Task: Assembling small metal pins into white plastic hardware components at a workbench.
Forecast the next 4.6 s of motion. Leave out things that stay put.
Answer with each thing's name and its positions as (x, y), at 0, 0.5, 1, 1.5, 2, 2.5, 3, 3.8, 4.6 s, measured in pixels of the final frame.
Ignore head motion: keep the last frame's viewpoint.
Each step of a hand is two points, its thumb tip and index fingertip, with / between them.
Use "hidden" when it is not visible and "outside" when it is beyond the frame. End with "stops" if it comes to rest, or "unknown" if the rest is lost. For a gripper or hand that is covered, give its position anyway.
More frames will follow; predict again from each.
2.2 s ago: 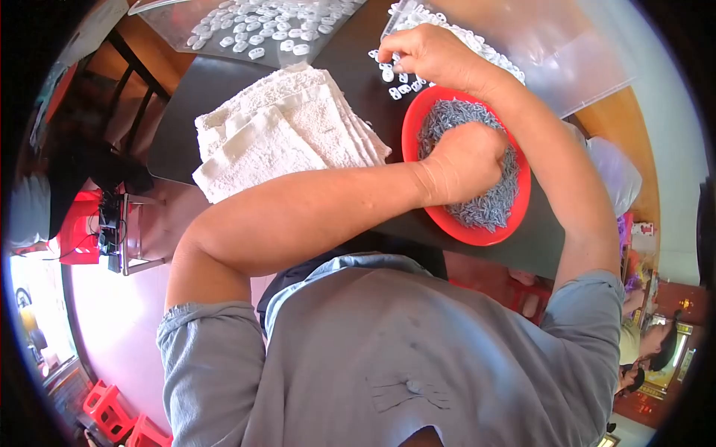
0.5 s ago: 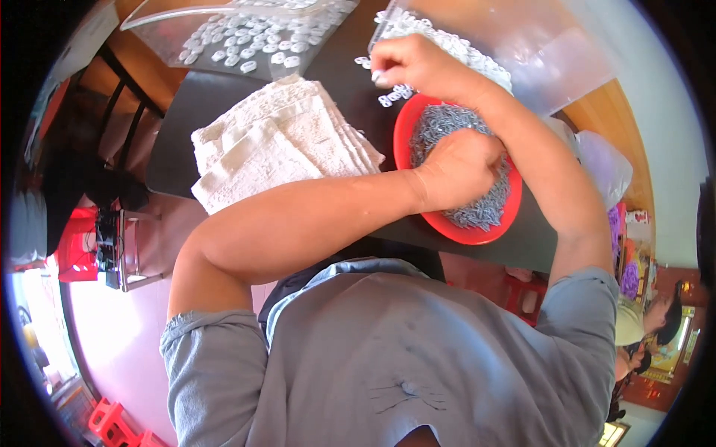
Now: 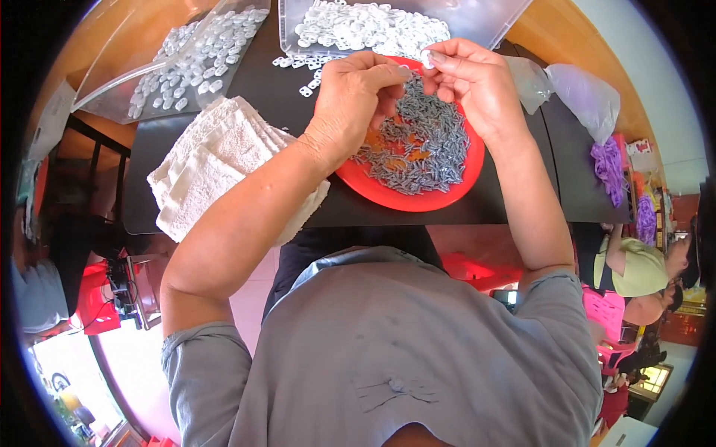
white oval plastic cap: (427, 58) (418, 61) (408, 61) (422, 75) (422, 76) (421, 91) hidden hidden hidden
white two-hole plastic plate: (404, 67) (398, 64) (400, 66) (416, 82) (416, 87) (417, 99) hidden hidden hidden
left hand: (403, 71)/(401, 82) (398, 65)/(395, 73) (404, 67)/(399, 75) (422, 88)/(418, 67) (422, 98)/(428, 73) (426, 114)/(424, 87) outside (284, 61)/(272, 57) (302, 85)/(299, 78)
right hand: (437, 55)/(427, 55) (427, 59)/(416, 57) (419, 64)/(408, 61) (432, 69)/(420, 79) (433, 73)/(420, 86) (429, 84)/(422, 103) (410, 162)/(412, 142) (418, 121)/(418, 110) (390, 115)/(391, 111)

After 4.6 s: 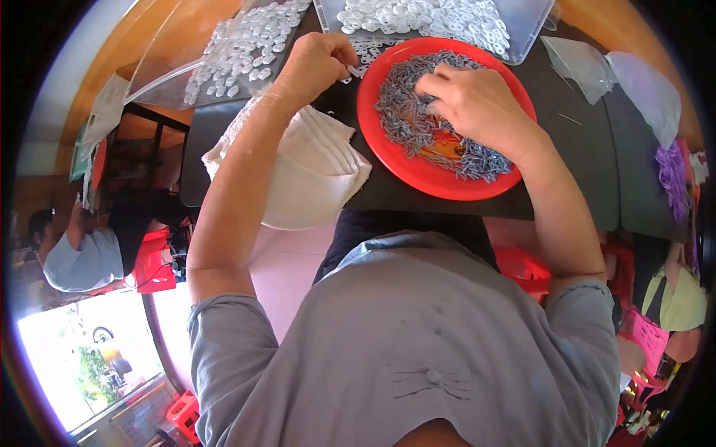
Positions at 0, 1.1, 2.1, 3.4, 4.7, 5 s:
white two-hole plastic plate: (355, 72) hidden (452, 56) (444, 58) (441, 67) (446, 57)
left hand: (350, 69)/(347, 62) (352, 62)/(351, 58) (444, 68)/(447, 60) (436, 57)/(438, 51) (440, 70)/(436, 68) (443, 55)/(437, 51)
right hand: (438, 98)/(439, 95) (465, 76)/(448, 57) (464, 54)/(456, 46) (456, 54)/(450, 54) (451, 61)/(448, 73) (460, 57)/(453, 62)

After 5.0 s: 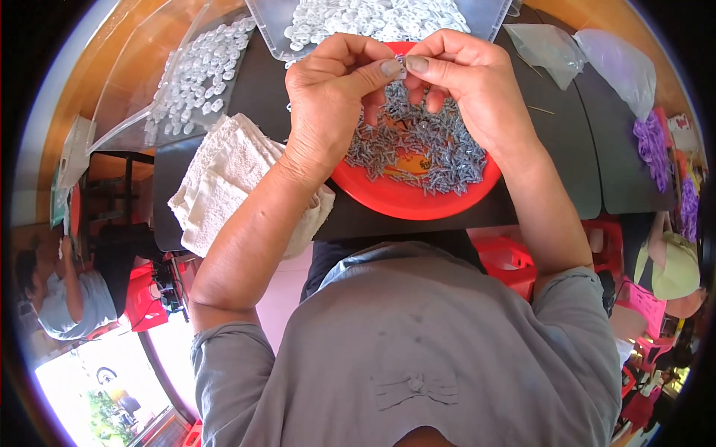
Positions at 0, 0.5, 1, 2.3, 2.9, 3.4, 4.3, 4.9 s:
left hand: (395, 63)/(389, 59) (401, 69)/(396, 69) (380, 54)/(390, 65) (388, 67)/(397, 77) (385, 63)/(392, 72) (393, 70)/(394, 75) (416, 95)/(412, 95) (450, 126)/(455, 125)
right hand: (414, 62)/(407, 68) (418, 60)/(411, 56) (411, 58)/(403, 54) (403, 63)/(403, 68) (418, 68)/(408, 57) (415, 70)/(411, 63) (411, 37)/(405, 32) (323, 96)/(321, 83)

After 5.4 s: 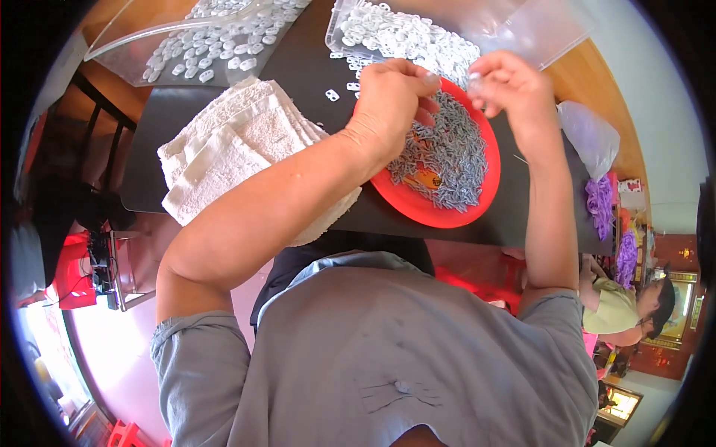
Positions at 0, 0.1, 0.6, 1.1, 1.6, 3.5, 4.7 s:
white oval plastic cap: (474, 78) (448, 105) (456, 94) (464, 82) (463, 85) (467, 114) hidden
left hand: (437, 79)/(432, 82) (428, 67)/(427, 72) (410, 68)/(422, 71) (437, 78)/(436, 85) (441, 85)/(438, 91) (469, 128)/(467, 110) (323, 93)/(323, 85)
right hand: (478, 78)/(475, 71) (448, 112)/(444, 104) (404, 116)/(395, 105) (472, 80)/(458, 81) (469, 85)/(455, 88) (477, 107)/(464, 121) (440, 124)/(438, 118)

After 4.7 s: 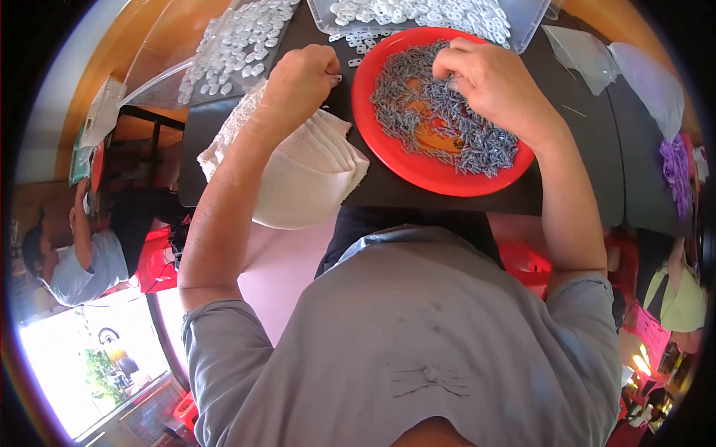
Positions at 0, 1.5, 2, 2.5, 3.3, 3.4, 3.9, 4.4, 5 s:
white two-hole plastic plate: (337, 77) hidden (452, 41) (447, 39) (440, 36) stops
left hand: (334, 76)/(331, 69) (449, 50)/(453, 51) (446, 57)/(443, 53) (441, 40)/(445, 49) (439, 36)/(441, 33) (437, 34)/(439, 32) stops
right hand: (457, 79)/(452, 73) (473, 47)/(463, 39) (471, 55)/(454, 36) (469, 43)/(461, 33) (456, 37)/(450, 36) stops

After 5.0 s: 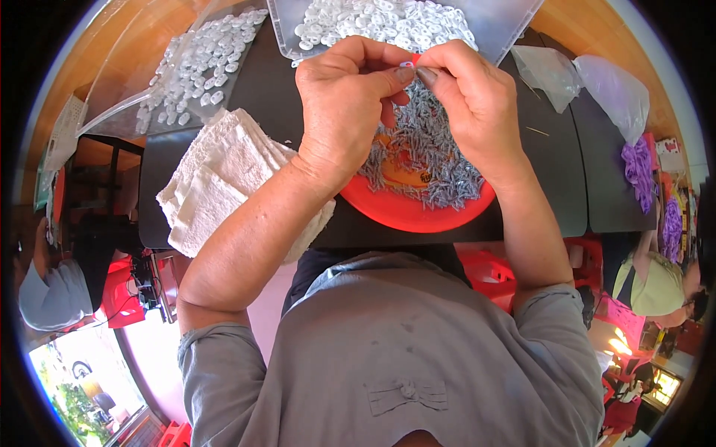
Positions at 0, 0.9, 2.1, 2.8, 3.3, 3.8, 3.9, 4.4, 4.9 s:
white oval plastic cap: hidden hidden hidden hidden hidden hidden hidden (373, 96) (355, 93)
left hand: (407, 69)/(406, 63) (413, 66)/(411, 73) (399, 71)/(398, 81) (406, 75)/(402, 86) (401, 74)/(400, 84) (403, 76)/(399, 86) (402, 74)/(399, 84) (362, 39)/(370, 43) (361, 41)/(382, 44)
right hand: (430, 68)/(426, 64) (439, 65)/(433, 59) (423, 69)/(416, 60) (423, 74)/(421, 69) (418, 81)/(413, 72) (407, 40)/(411, 32) (406, 38)/(412, 30) (385, 93)/(375, 84) (362, 96)/(353, 89)

